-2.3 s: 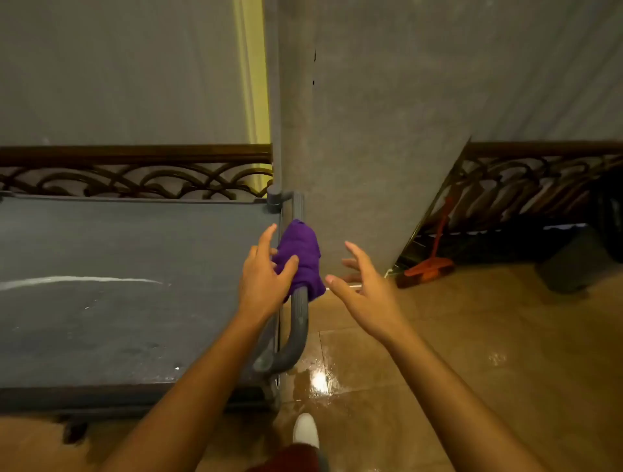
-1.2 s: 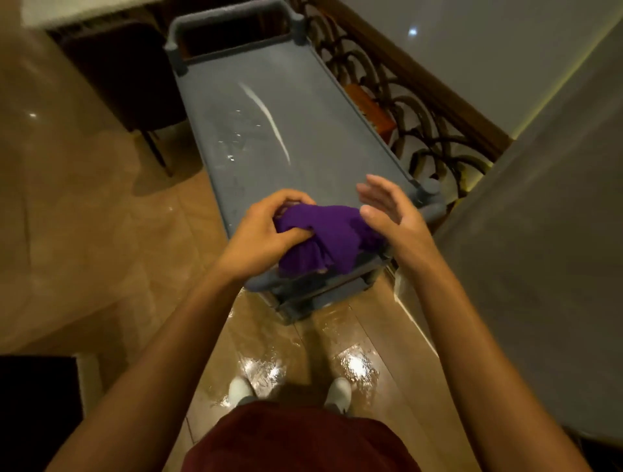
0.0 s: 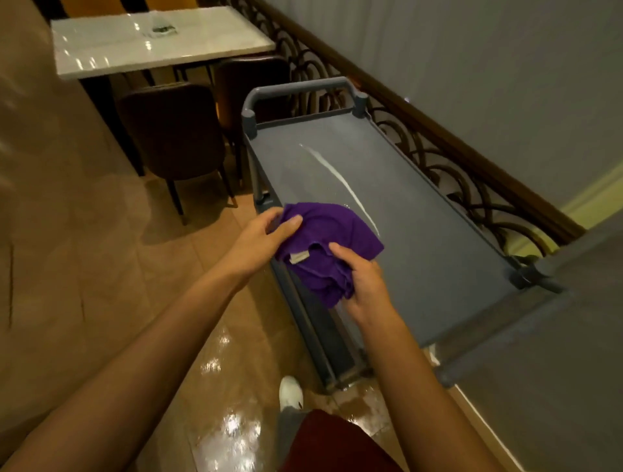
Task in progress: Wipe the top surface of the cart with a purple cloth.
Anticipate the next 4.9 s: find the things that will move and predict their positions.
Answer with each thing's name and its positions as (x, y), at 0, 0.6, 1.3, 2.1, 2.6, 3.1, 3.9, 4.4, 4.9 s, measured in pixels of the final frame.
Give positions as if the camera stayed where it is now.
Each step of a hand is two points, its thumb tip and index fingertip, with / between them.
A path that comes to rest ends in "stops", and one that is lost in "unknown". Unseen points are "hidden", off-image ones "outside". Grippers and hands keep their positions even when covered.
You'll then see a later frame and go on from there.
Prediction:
purple cloth: (326, 248) (351, 171) (323, 190) (382, 244) (376, 226) (361, 196) (316, 139) (284, 129) (272, 133)
left hand: (301, 219)/(303, 212) (344, 162)/(350, 155) (318, 166)/(330, 149) (268, 163)/(282, 144) (271, 165)/(283, 145) (264, 157)/(278, 144) (260, 152)/(264, 139) (252, 156)/(254, 137) (241, 175)/(255, 142)
right hand: (325, 250)/(328, 235) (342, 167)/(347, 166) (327, 190)/(340, 187) (367, 236)/(395, 241) (365, 216)/(379, 217) (362, 185)/(384, 193) (307, 143)/(313, 137) (275, 132)/(280, 129) (263, 139)/(276, 133)

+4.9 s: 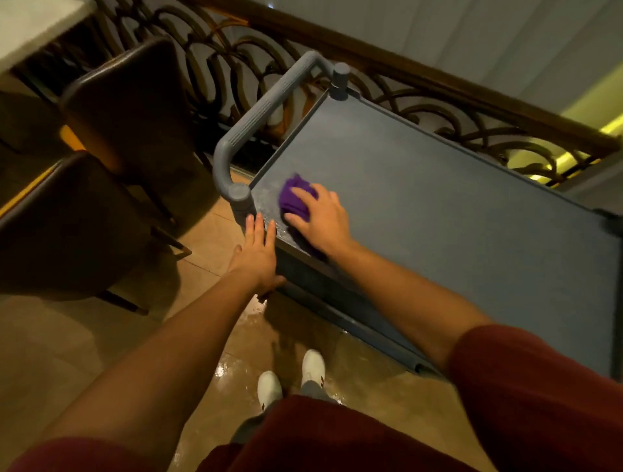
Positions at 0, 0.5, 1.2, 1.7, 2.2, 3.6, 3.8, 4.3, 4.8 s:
purple cloth: (299, 200) (411, 258) (449, 267) (478, 268) (457, 292) (562, 328) (557, 277) (340, 231) (405, 311)
left hand: (287, 279)/(270, 219) (298, 275)/(276, 218) (344, 266)/(319, 238) (357, 267)/(326, 238) (391, 275)/(360, 244) (424, 280)/(403, 226) (411, 266)/(367, 216) (324, 249)/(298, 246) (408, 272)/(401, 263)
right hand: (290, 215)/(296, 192) (403, 262)/(419, 254) (432, 266)/(444, 243) (479, 289)/(482, 262) (462, 318)/(466, 286) (591, 341)/(598, 322) (561, 285)/(577, 273) (338, 248)/(331, 226) (401, 299)/(395, 250)

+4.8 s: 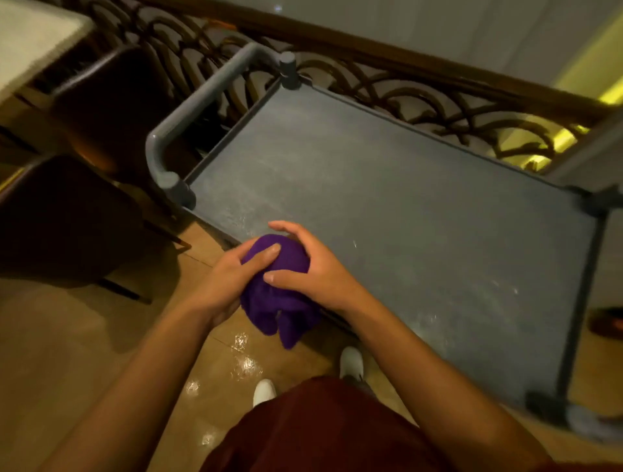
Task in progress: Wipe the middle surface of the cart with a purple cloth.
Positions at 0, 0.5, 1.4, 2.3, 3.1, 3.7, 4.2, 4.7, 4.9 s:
purple cloth: (278, 287) (301, 385) (320, 404) (342, 298) (418, 326) (352, 280) (400, 306) (300, 248) (342, 236)
left hand: (279, 248)/(287, 241) (287, 388)/(279, 380) (330, 379)/(336, 365) (348, 281)/(349, 275) (297, 277)/(288, 244) (296, 277)/(289, 246) (275, 266)/(269, 241) (265, 259)/(260, 241) (261, 273)/(254, 246)
right hand: (268, 274)/(273, 227) (311, 371)/(305, 353) (309, 401)/(361, 379) (329, 298)/(353, 285) (411, 318)/(429, 312) (345, 280)/(360, 275) (395, 299)/(414, 299) (297, 249)/(307, 240) (340, 238)/(349, 232)

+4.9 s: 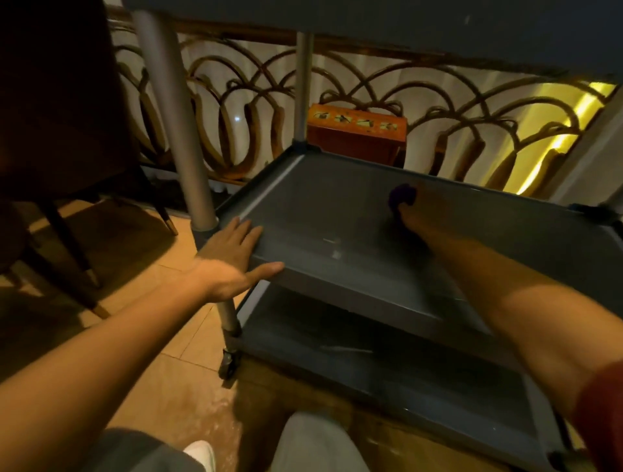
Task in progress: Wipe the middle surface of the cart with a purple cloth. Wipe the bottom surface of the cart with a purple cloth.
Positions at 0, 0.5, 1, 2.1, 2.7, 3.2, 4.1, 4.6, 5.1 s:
purple cloth: (404, 203) (287, 206) (346, 243) (404, 275) (565, 308) (556, 300) (477, 339) (405, 361) (361, 404)
left hand: (281, 262)/(258, 224) (286, 264)/(250, 210) (286, 245)/(272, 205) (364, 254)/(334, 234) (371, 266)/(352, 241) (407, 282)/(389, 260) (495, 267)/(487, 274) (418, 339)/(410, 318) (367, 378)/(371, 373)
right hand: (405, 202)/(412, 198) (280, 215)/(266, 198) (337, 246)/(335, 214) (399, 287)/(409, 261) (563, 297)/(589, 286) (561, 305)/(586, 284) (523, 260)/(507, 238) (444, 328)/(445, 308) (390, 390)/(402, 380)

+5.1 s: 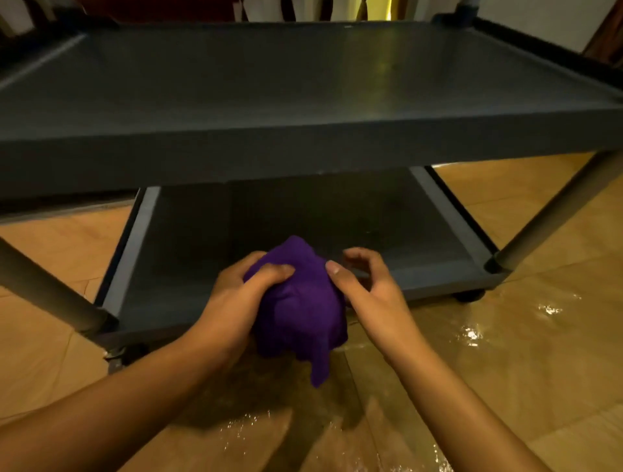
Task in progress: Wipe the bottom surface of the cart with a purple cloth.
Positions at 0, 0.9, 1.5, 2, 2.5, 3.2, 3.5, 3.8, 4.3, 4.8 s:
purple cloth: (298, 304) (307, 284) (406, 231) (334, 229) (353, 227) (276, 221) (154, 258) (201, 287) (267, 272) (270, 261)
left hand: (292, 267)/(296, 260) (299, 271)/(303, 262) (225, 283)/(206, 258) (199, 296)/(177, 275) (178, 337)/(155, 310) (133, 384)/(138, 328) (131, 380)/(136, 327) (139, 376)/(137, 323) (167, 354)/(143, 308) (252, 333)/(231, 287)
right hand: (326, 264)/(338, 252) (308, 258)/(325, 242) (405, 223)/(430, 206) (334, 235)/(338, 217) (359, 229)/(361, 216) (284, 221)/(286, 216) (153, 278)/(143, 266) (236, 304)/(218, 291) (297, 289)/(285, 268) (274, 294)/(264, 269)

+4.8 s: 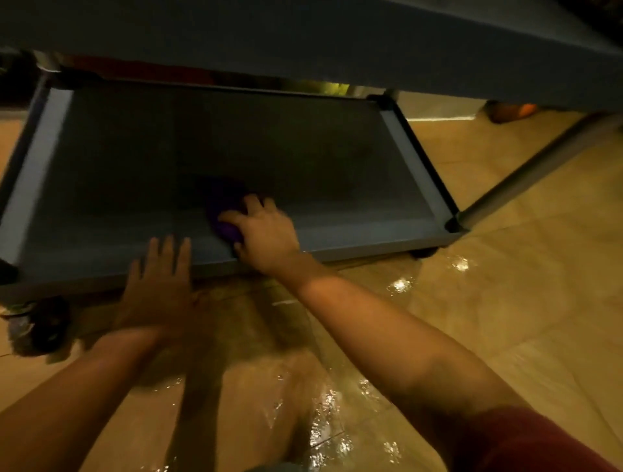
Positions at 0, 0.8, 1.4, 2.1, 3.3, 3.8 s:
purple cloth: (230, 208) (478, 202) hidden hidden outside outside
left hand: (207, 289)/(181, 236) (510, 242)/(386, 209) unknown
right hand: (235, 247)/(222, 217) (508, 198)/(506, 158) unknown

